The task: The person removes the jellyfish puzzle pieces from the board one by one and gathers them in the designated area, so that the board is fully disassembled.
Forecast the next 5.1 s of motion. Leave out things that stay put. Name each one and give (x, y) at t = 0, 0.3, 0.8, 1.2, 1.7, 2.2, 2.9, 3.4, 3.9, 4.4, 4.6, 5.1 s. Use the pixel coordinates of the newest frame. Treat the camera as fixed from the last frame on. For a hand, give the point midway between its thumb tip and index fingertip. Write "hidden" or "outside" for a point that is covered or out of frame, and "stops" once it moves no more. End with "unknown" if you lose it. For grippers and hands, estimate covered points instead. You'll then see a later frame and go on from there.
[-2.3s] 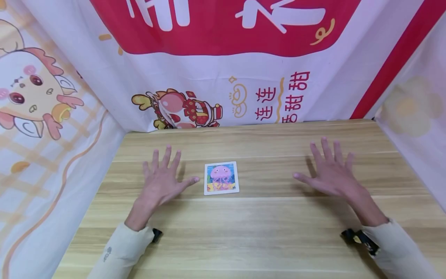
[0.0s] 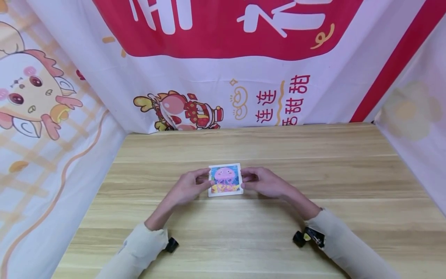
white square jellyfish puzzle board: (225, 180) (232, 179) (243, 179) stops
light blue corner puzzle piece: (215, 171) (222, 170) (233, 170) stops
pink jellyfish-face puzzle piece: (224, 172) (231, 171) (242, 171) stops
blue and pink corner puzzle piece: (233, 170) (240, 170) (251, 170) stops
green and purple puzzle piece: (216, 181) (224, 180) (234, 179) stops
left hand: (209, 175) (217, 175) (228, 175) (229, 175) (229, 183) (230, 191) unknown
right hand: (237, 178) (243, 177) (255, 177) (256, 174) (246, 170) (238, 169) (231, 172) (231, 170) (231, 171) (230, 169) (230, 167) (231, 164)

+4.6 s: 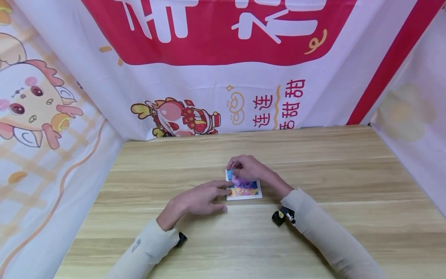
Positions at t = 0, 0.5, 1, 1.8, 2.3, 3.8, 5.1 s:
light blue corner puzzle piece: (231, 174) (233, 173) (242, 170) (258, 165) (266, 164) (267, 166) hidden
right hand: (228, 171) (229, 168) (238, 165) (254, 160) (261, 158) (259, 160) (239, 175)

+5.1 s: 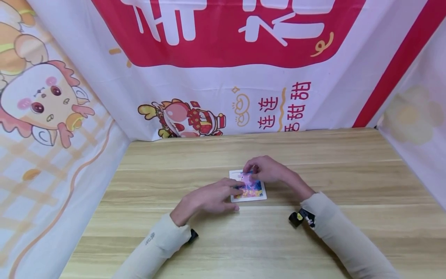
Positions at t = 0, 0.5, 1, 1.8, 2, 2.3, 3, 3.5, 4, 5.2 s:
pink jellyfish-face puzzle piece: (246, 177) (246, 176) (245, 176) (245, 175) (246, 174) (249, 173) (262, 170) (271, 169) (279, 168) (285, 166)
right hand: (244, 176) (241, 176) (241, 175) (241, 171) (242, 170) (244, 168) (257, 166) (266, 165) (275, 163) (280, 162)

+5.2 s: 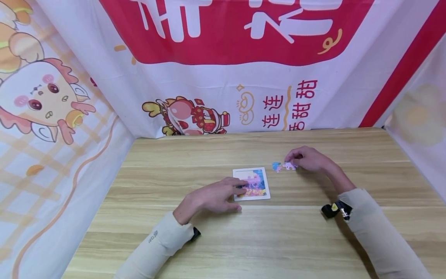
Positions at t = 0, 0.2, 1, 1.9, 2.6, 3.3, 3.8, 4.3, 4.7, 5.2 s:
right hand: (285, 161) (284, 162) (275, 161) (259, 170) (255, 174) (255, 175) (254, 174) (254, 169) (255, 168) (262, 168)

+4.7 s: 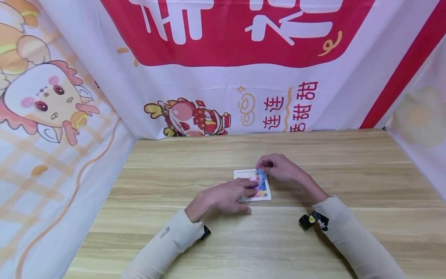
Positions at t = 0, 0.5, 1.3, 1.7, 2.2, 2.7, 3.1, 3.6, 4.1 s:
blue and pink corner puzzle piece: (261, 174) (268, 174) (287, 170) (298, 170) (307, 168) stops
right hand: (256, 169) (263, 168) (282, 163) (292, 164) (300, 163) (299, 163) (298, 162) (298, 164) (288, 162)

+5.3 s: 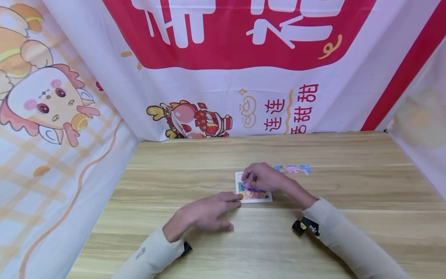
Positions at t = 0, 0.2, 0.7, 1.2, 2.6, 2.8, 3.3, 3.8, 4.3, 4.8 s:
green and purple puzzle piece: (242, 187) (242, 187) (243, 187) (243, 186) (255, 182) (259, 180) (270, 178) (278, 178) stops
right hand: (242, 184) (242, 186) (242, 186) (240, 184) (251, 177) (255, 177) (266, 174) (273, 174) (278, 176) (277, 177)

